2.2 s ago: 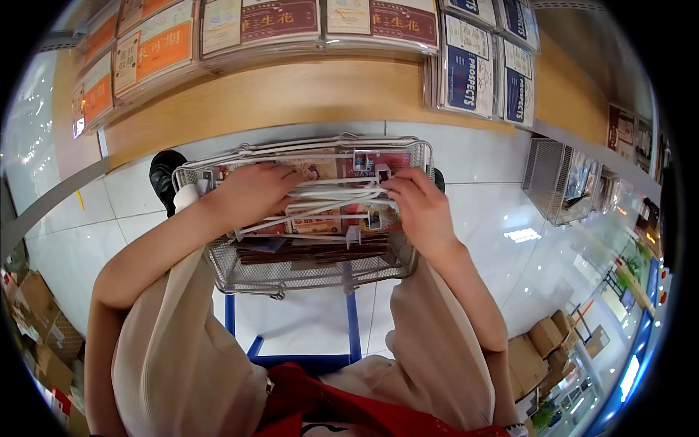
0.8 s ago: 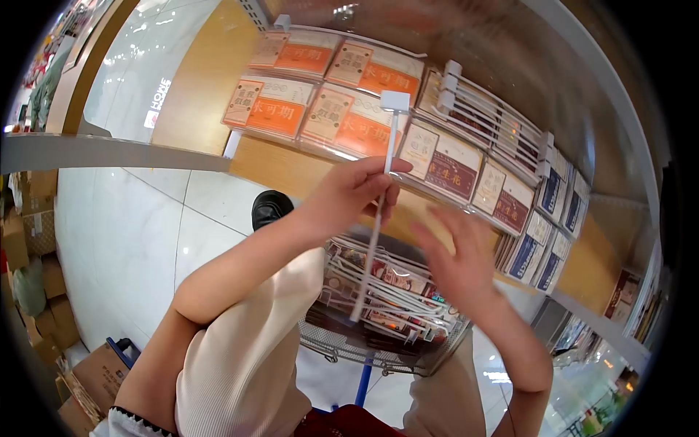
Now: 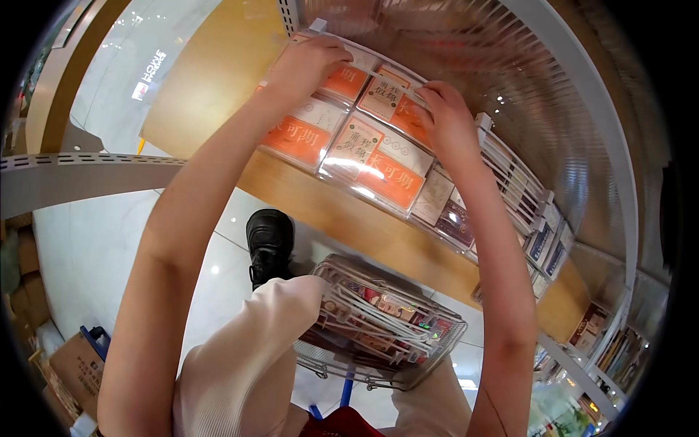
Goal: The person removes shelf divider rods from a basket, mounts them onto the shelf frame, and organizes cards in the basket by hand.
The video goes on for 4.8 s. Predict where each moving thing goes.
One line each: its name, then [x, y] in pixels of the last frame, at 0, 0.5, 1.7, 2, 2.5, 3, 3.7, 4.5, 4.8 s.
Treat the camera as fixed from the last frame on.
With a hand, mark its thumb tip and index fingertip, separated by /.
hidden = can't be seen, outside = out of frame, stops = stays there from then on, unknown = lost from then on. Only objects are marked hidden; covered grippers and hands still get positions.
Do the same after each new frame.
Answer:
white metal rod with end clip: [375, 73] [389, 67] [385, 63] stops
white metal rod with end clip: hidden hidden hidden hidden hidden [414, 337] [476, 371] [360, 76] [357, 72]
left hand: [342, 63]/[346, 57] [344, 56]/[349, 49] [346, 79]/[350, 60] [404, 257]/[410, 250] [352, 311]/[369, 303] [369, 313]/[374, 308] [428, 354]/[455, 333] [312, 72]/[303, 61] [308, 50]/[297, 35]
right hand: [421, 105]/[421, 92] [442, 105]/[447, 88] [470, 128]/[471, 121] [427, 323]/[431, 315] [416, 341]/[422, 330] [438, 354]/[442, 350] [480, 379]/[494, 360] [407, 115]/[401, 98] [393, 102]/[390, 90]

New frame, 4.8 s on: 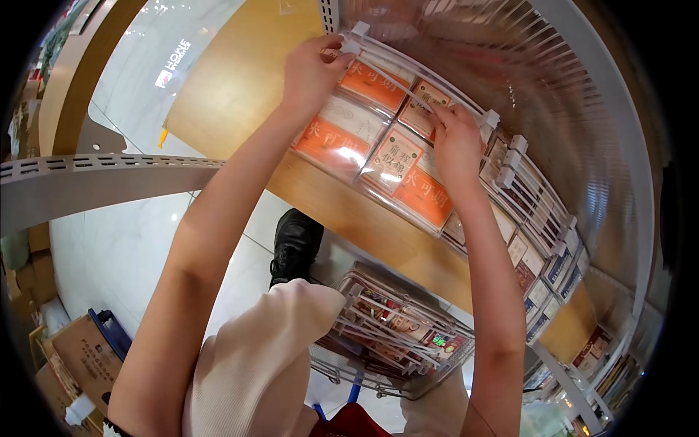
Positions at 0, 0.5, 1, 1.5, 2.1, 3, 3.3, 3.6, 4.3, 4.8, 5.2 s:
white metal rod with end clip: [400, 83] [403, 78] [404, 79] [405, 79] [421, 85] stops
white metal rod with end clip: hidden hidden hidden hidden hidden hidden hidden [407, 324] [452, 345] [455, 313] [427, 308]
wire mesh shopping basket: [395, 331] [395, 331] [395, 331] [395, 331] [395, 331] [395, 331] [380, 335] [384, 333] [370, 319] stops
left hand: [350, 55]/[338, 38] [352, 48]/[339, 38] [354, 50]/[340, 40] [354, 51]/[340, 42] [409, 116]/[414, 99] [387, 353]/[407, 349] [371, 338]/[399, 337] [378, 326]/[407, 327] [413, 346]/[409, 352] [419, 293]/[431, 256] [429, 283]/[444, 280]
right hand: [434, 118]/[432, 105] [442, 110]/[441, 102] [449, 110]/[449, 102] [455, 114]/[457, 104] [465, 278]/[468, 265] [432, 359]/[439, 348] [455, 356]/[453, 359] [456, 352]/[453, 354] [500, 345]/[476, 324] [503, 332]/[497, 332] [418, 388]/[419, 374]

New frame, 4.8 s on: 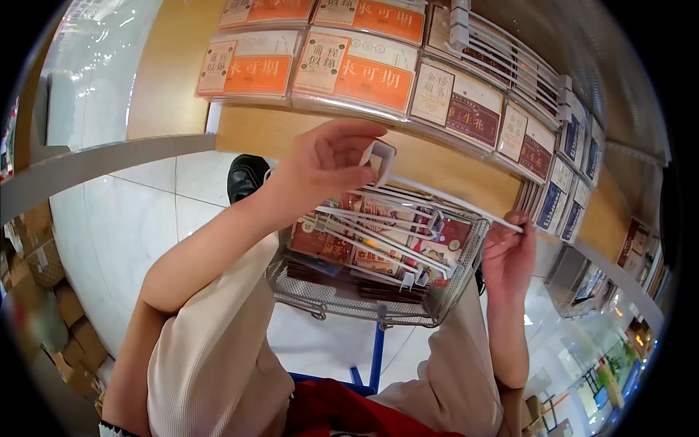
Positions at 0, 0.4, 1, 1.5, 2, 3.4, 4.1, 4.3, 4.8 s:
white metal rod with end clip: [450, 200] [404, 198] [350, 82] [321, 4] [330, 4] outside hidden hidden hidden
white metal rod with end clip: hidden hidden hidden hidden hidden hidden hidden [397, 248] [426, 253]
left hand: [376, 175]/[383, 130] [389, 161]/[418, 159] [306, 97]/[334, 85] [250, 6]/outside [270, 5]/outside outside [368, 198]/[384, 193] [364, 245]/[385, 236] [399, 253]/[431, 225]
right hand: [528, 219]/[520, 220] [425, 313]/[420, 292] [416, 69]/[381, 35] [395, 19]/outside [404, 10]/outside [419, 10]/[424, 11] [445, 250]/[450, 236] [418, 257]/[427, 233] [459, 277]/[470, 269]

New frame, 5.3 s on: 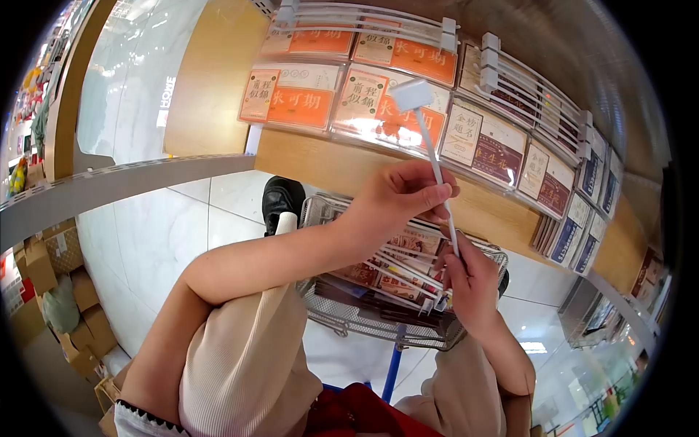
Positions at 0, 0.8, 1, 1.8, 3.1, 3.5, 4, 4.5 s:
white metal rod with end clip: [434, 164] [344, 61] [344, 45] [363, 44] stops
white metal rod with end clip: hidden hidden hidden hidden hidden hidden [440, 262] [448, 227]
left hand: [443, 187]/[452, 187] [285, 54]/[278, 37] [280, 44]/[272, 31] [285, 38]/[270, 34] [277, 37]/[253, 32] [391, 249]/[392, 245] [381, 259]/[393, 246] [389, 177]/[403, 157]
right hand: [446, 262]/[442, 232] [409, 82]/[406, 74] [395, 55]/[391, 48] [458, 70]/[461, 64] [455, 62]/[460, 44] [457, 280]/[454, 269] [494, 276]/[492, 274] [501, 291]/[493, 302]

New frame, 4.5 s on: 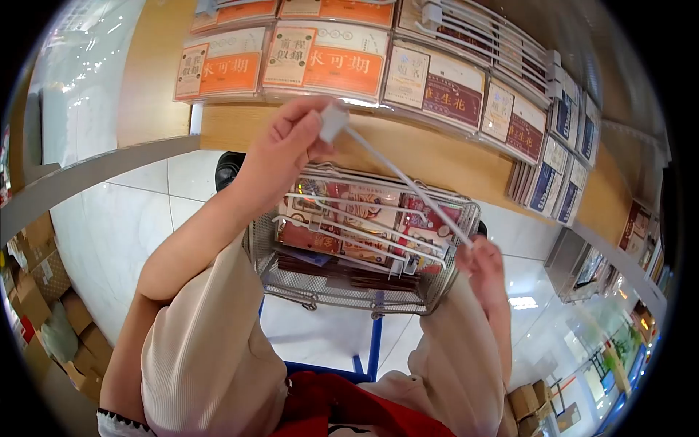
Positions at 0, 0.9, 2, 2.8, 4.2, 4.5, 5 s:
white metal rod with end clip: [400, 175] [358, 142] [292, 2] [286, 1] hidden hidden hidden
left hand: [314, 123]/[335, 102] [305, 178]/[332, 168] [237, 15]/[243, 5] [240, 36]/[249, 15] [334, 217]/[371, 199] [337, 213]/[364, 199] [353, 214]/[367, 206]
right hand: [476, 244]/[469, 258] [434, 160]/[432, 119] [385, 12]/outside [383, 12]/outside [444, 237]/[443, 217] [447, 236]/[447, 216] [452, 244]/[450, 220]

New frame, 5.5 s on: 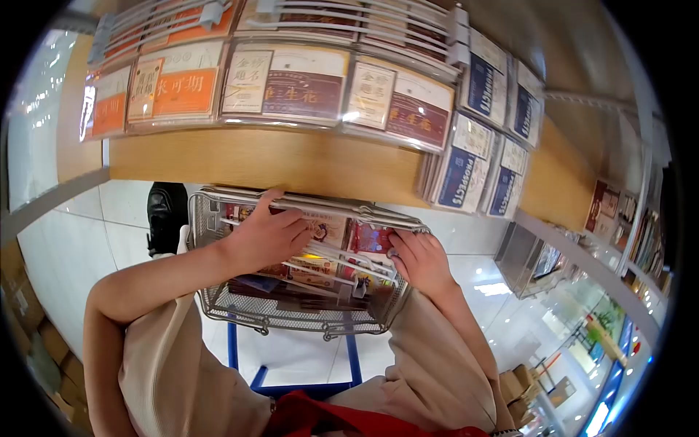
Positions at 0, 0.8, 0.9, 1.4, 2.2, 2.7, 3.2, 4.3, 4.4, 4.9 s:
white metal rod with end clip: [333, 250] [350, 264] [362, 290] [357, 221] [323, 159] [323, 151] [322, 139] [330, 146] stops
white metal rod with end clip: hidden hidden hidden [325, 274] [325, 274] [325, 274] [325, 274] [315, 265] [317, 265] [325, 257]
left hand: [294, 243]/[303, 232] [310, 276]/[332, 257] [325, 286]/[339, 274] [257, 212]/[261, 202] [248, 156]/[239, 139] [248, 151]/[233, 151] [253, 141]/[243, 153] [287, 260]/[296, 244] [278, 263]/[287, 246] [278, 234]/[305, 214]
right hand: [394, 258]/[393, 238] [389, 295]/[396, 248] [409, 283]/[408, 249] [470, 206]/[451, 202] [401, 172]/[399, 167] [393, 160]/[394, 156] [397, 155]/[397, 153] [342, 283]/[349, 265] [354, 278]/[359, 265] [374, 278]/[366, 285]

